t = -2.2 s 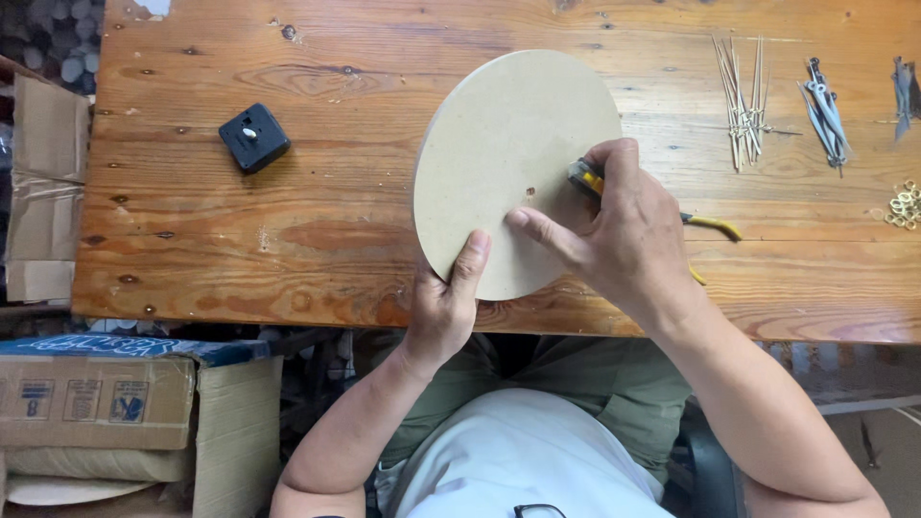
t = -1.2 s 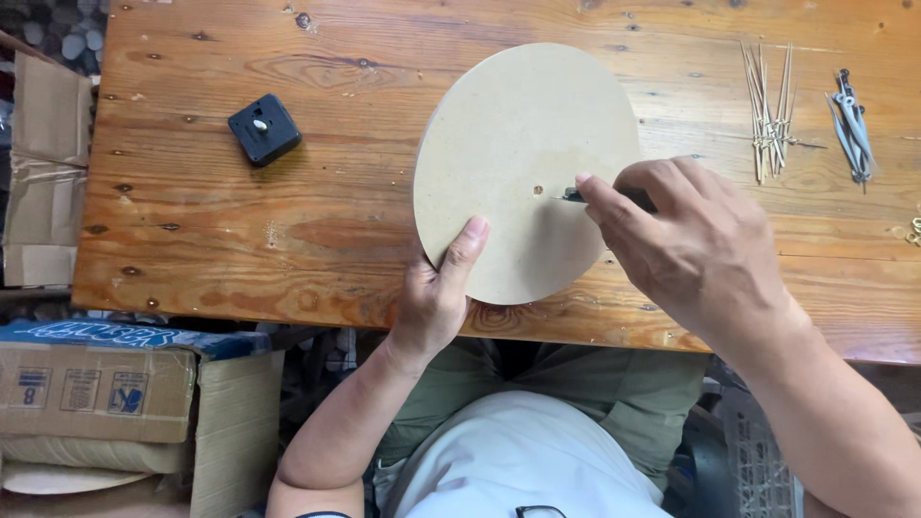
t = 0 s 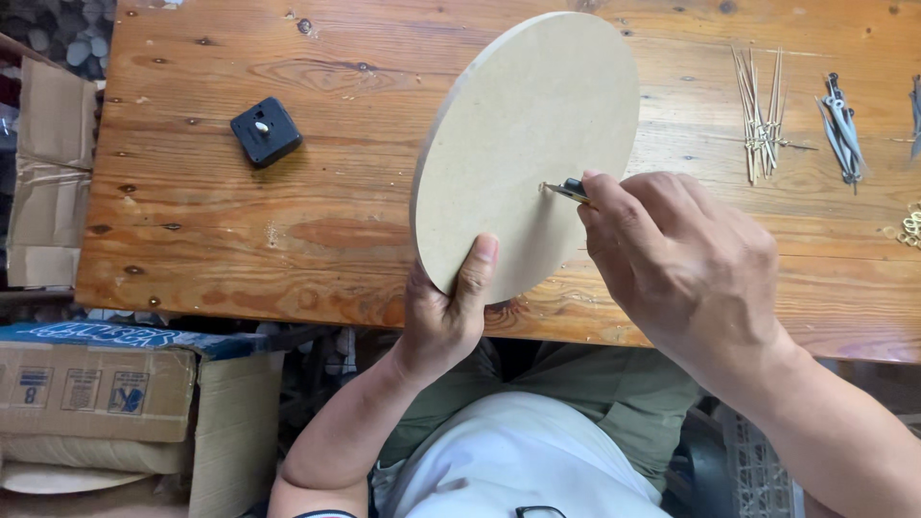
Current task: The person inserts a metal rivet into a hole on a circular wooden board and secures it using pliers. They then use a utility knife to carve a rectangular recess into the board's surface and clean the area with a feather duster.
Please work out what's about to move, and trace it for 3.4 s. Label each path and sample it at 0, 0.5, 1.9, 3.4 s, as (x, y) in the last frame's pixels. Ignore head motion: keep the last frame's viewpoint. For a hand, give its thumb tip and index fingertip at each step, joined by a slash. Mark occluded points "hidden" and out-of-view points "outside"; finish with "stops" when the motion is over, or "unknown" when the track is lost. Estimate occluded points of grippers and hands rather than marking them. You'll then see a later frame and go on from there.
round wooden board: (525, 158) (542, 174) (553, 184) (553, 180)
yellow and black utility knife: (578, 193) (597, 224) (601, 255) (653, 203)
left hand: (490, 258)/(488, 218) (508, 271)/(499, 274) (511, 271)/(516, 239) (486, 250)/(492, 213)
right hand: (593, 209)/(590, 185) (587, 235)/(584, 211) (574, 252)/(575, 258) (573, 207)/(653, 170)

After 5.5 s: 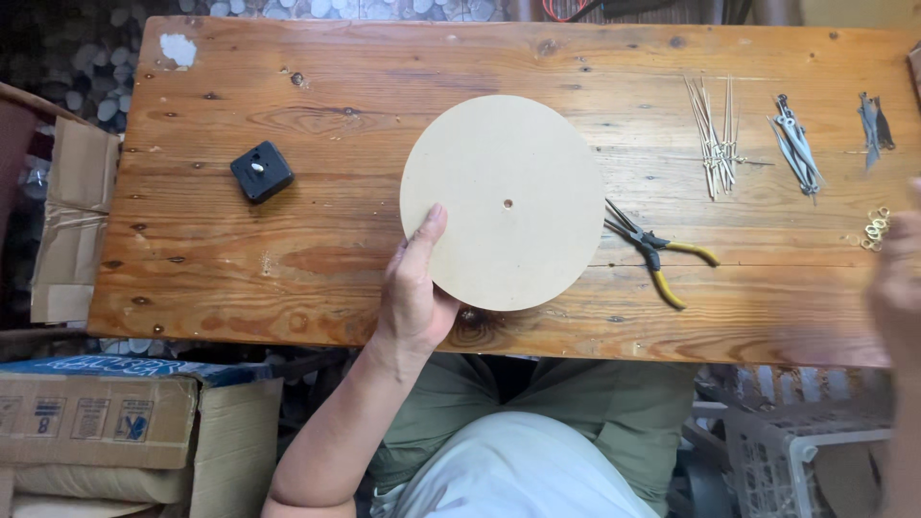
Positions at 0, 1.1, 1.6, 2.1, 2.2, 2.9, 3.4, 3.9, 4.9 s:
round wooden board: (504, 203) (431, 197) (424, 165) (305, 162) (288, 167) (257, 175) (317, 158) (378, 86) (454, 130)
dark feather duster with purple band: hidden hidden hidden (719, 230) (661, 314) (553, 168) (599, 36) (430, 92) (577, 78)
left hand: (443, 217)/(458, 194) (361, 194)/(368, 173) (327, 165)/(349, 149) (192, 195)/(220, 151) (177, 212)/(208, 156) (144, 225)/(173, 174) (213, 189)/(246, 145) (296, 68)/(326, 56) (420, 157)/(425, 169)

